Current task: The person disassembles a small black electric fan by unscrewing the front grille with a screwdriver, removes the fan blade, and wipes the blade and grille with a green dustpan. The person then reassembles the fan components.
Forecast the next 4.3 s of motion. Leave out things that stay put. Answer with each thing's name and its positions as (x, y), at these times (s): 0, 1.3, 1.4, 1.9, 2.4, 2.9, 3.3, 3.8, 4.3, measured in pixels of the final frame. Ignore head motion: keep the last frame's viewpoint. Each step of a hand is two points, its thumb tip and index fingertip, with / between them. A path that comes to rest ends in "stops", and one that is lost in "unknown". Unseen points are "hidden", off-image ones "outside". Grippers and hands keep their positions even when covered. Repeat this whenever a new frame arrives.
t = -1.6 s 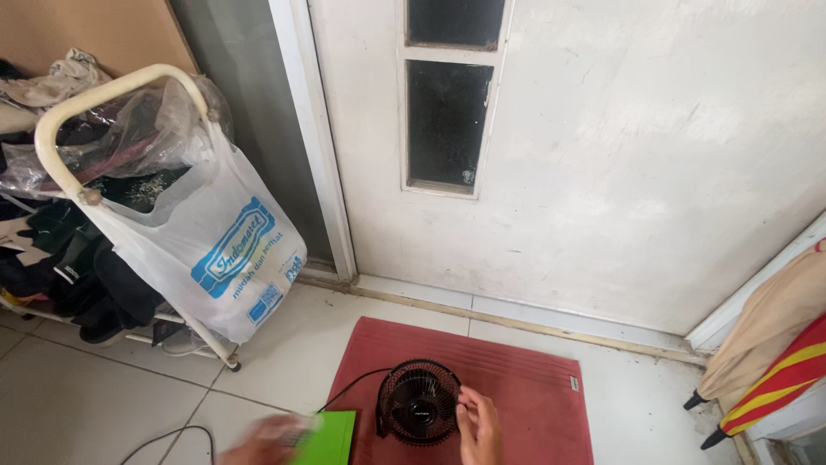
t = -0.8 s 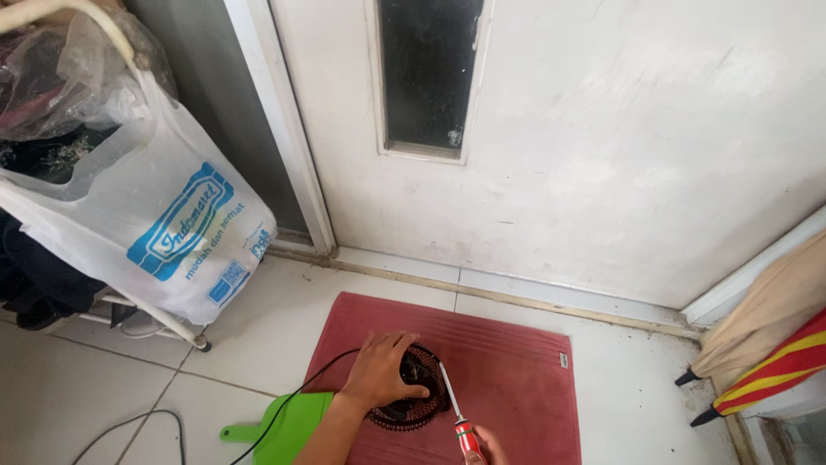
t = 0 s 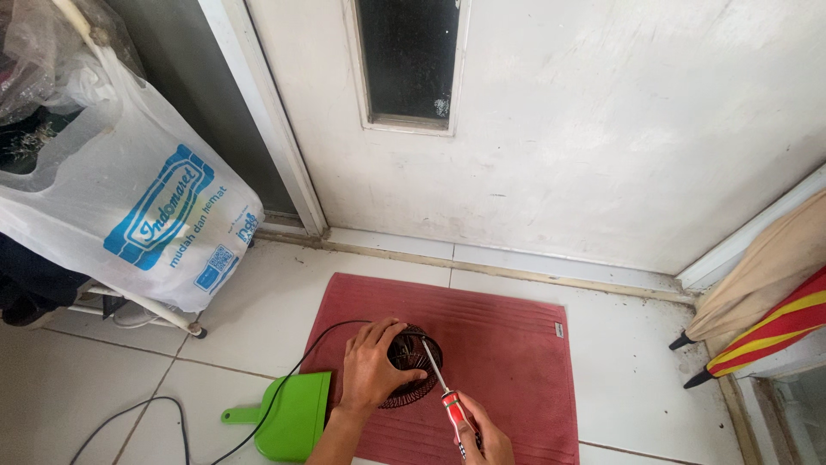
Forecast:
screwdriver with red and white handle: (450, 399) (452, 396) (455, 394) (458, 382) (462, 389) (464, 389) (460, 390) (467, 390) (460, 393)
right hand: (465, 422)/(462, 394) (467, 408)/(450, 402) (466, 408)/(453, 401) (465, 415)/(457, 375) (470, 411)/(475, 408) (467, 407)/(479, 402) (465, 413)/(478, 395) (474, 412)/(489, 398) (460, 411)/(478, 401)

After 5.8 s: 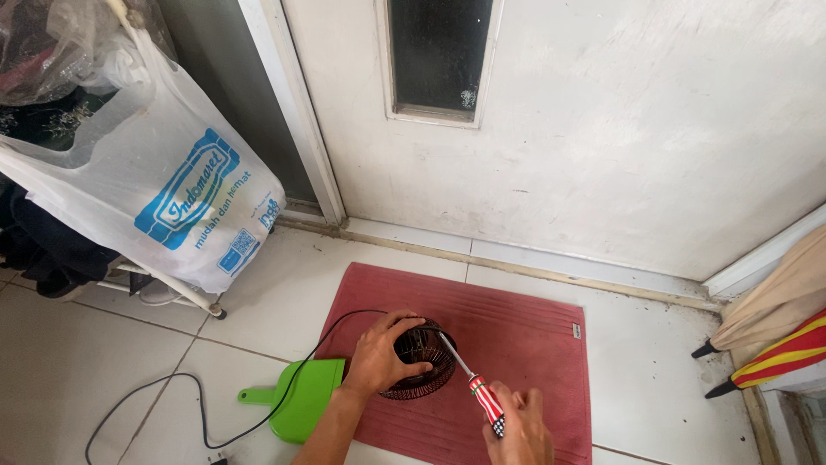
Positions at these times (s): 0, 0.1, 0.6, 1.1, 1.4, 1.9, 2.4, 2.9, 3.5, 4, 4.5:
small black electric fan: (414, 359) (415, 360) (417, 361) (418, 361) (418, 360) (419, 361) (418, 362) (418, 366) (431, 353) stops
screwdriver with red and white handle: (475, 381) (474, 382) (470, 392) (468, 390) (471, 400) (469, 398) (469, 398) (470, 410) (478, 432) stops
left hand: (429, 372)/(420, 323) (429, 372)/(421, 323) (430, 376)/(422, 325) (432, 377)/(424, 327) (433, 375)/(424, 326) (433, 378)/(425, 328) (433, 380)/(425, 329) (437, 381)/(436, 333) (438, 399)/(440, 355) (440, 394)/(436, 355) (446, 393)/(436, 355)
right hand: (484, 421)/(496, 387) (485, 417)/(500, 391) (478, 426)/(493, 398) (471, 415)/(485, 394) (476, 432)/(485, 408) (471, 430)/(480, 403) (472, 428)/(482, 403) (476, 438)/(485, 415) (478, 448)/(491, 419) (485, 447)/(479, 423) (487, 450)/(484, 418)

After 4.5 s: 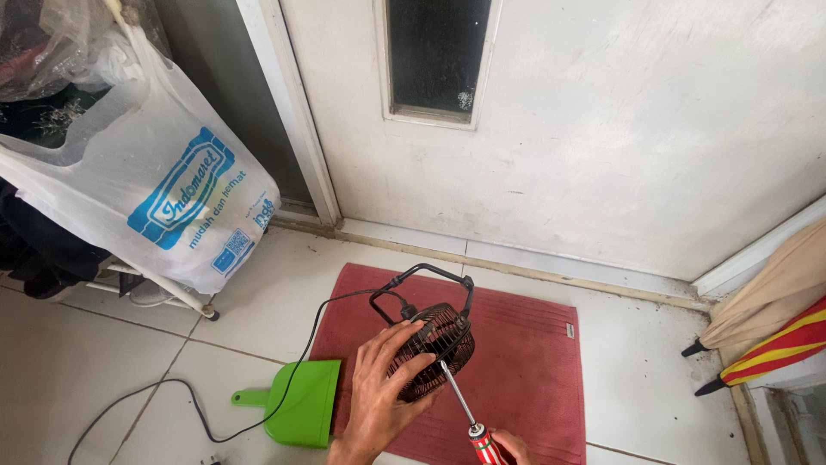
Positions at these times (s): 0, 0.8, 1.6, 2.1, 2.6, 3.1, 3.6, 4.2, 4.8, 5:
small black electric fan: (430, 349) (433, 346) (429, 343) (425, 342) stops
screwdriver with red and white handle: (478, 431) (475, 427) (483, 417) (478, 415) (474, 407) (466, 404) (459, 398) (459, 405) (467, 403) (463, 399)
left hand: (441, 394)/(432, 356) (443, 389)/(432, 353) (435, 387)/(429, 351) (432, 383)/(425, 347) (429, 381)/(422, 344) (427, 379)/(423, 341) (425, 374)/(424, 339) (426, 379)/(427, 337) (433, 374)/(437, 336) (431, 374)/(436, 333)
right hand: (480, 450)/(478, 418) (477, 444)/(487, 418) (479, 432)/(498, 414) (479, 435)/(503, 412) (483, 434)/(507, 413) (473, 435)/(492, 413) (459, 427)/(470, 411) (453, 428)/(469, 417) (465, 413)/(475, 410) (462, 419)/(471, 409)

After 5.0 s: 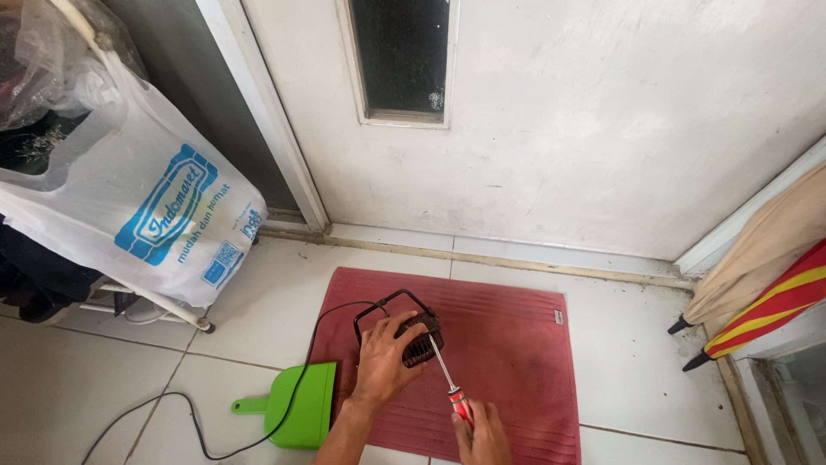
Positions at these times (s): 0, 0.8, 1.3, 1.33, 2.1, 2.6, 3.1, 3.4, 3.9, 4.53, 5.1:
small black electric fan: (408, 340) (409, 342) (408, 345) (407, 345) (407, 352) (388, 315) (405, 385) (410, 387) (416, 388) (345, 322) (346, 348)
screwdriver with red and white handle: (457, 394) (461, 396) (457, 398) (457, 397) (471, 381) (497, 385) (478, 368) (461, 331) (465, 329) (446, 351) (413, 350)
left hand: (421, 371)/(423, 331) (420, 378)/(421, 334) (417, 379)/(418, 334) (417, 379)/(417, 334) (418, 385)/(418, 343) (388, 317)/(378, 278) (408, 381)/(416, 339) (407, 390)/(429, 350) (418, 392)/(435, 349) (325, 315)/(315, 277) (332, 336)/(322, 302)
right hand: (456, 414)/(465, 403) (456, 409)/(468, 397) (453, 412)/(469, 389) (453, 412)/(468, 389) (454, 394)/(458, 392) (476, 386)/(476, 387) (457, 371)/(457, 366) (447, 344)/(446, 340) (440, 350)/(451, 345) (428, 358)/(439, 351) (411, 364)/(415, 353)

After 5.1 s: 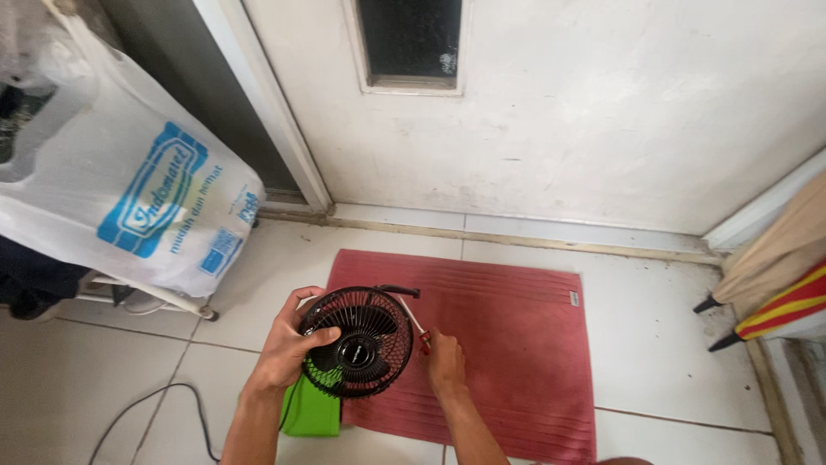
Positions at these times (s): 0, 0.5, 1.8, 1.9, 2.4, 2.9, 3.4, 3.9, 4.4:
small black electric fan: (355, 341) (398, 365) (417, 349) (417, 349) (394, 327) (361, 302) (365, 303) (364, 308) (412, 327)
screwdriver with red and white handle: (425, 338) (536, 320) (517, 316) (510, 324) (472, 404) (448, 402) (446, 403) (439, 407) (456, 393)
left hand: (340, 330)/(328, 292) (401, 370)/(412, 324) (391, 383)/(358, 373) (399, 388)/(372, 384) (389, 347)/(382, 336) (360, 332)/(362, 315) (363, 334)/(363, 317) (361, 339)/(368, 321) (398, 359)/(397, 338)
right hand: (423, 353)/(427, 341) (518, 331)/(525, 330) (501, 323)/(510, 323) (501, 338)/(506, 320) (486, 430)/(475, 394) (463, 435)/(451, 387) (462, 437)/(448, 387) (452, 430)/(437, 401) (471, 410)/(444, 406)

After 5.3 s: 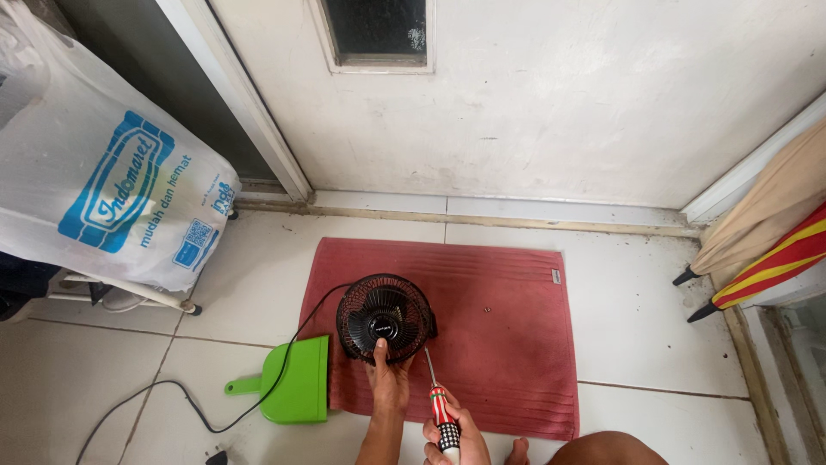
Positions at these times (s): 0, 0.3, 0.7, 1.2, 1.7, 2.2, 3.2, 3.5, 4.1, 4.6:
screwdriver with red and white handle: (436, 391) (435, 390) (434, 388) (432, 380) (445, 374) (448, 370) (441, 367) stops
left hand: (382, 341)/(374, 329) (383, 340)/(374, 329) (383, 340)/(373, 330) (385, 339)/(380, 329) (385, 341)/(377, 329) (389, 338)/(377, 331) (401, 341)/(426, 338) stops
right hand: (451, 405)/(438, 387) (450, 402)/(436, 384) (448, 399)/(434, 380) (435, 386)/(427, 365) (439, 381)/(455, 360) (460, 381)/(459, 369) (444, 392)/(461, 384) (452, 405)/(448, 384) (456, 411)/(445, 394) (456, 390)/(466, 373)

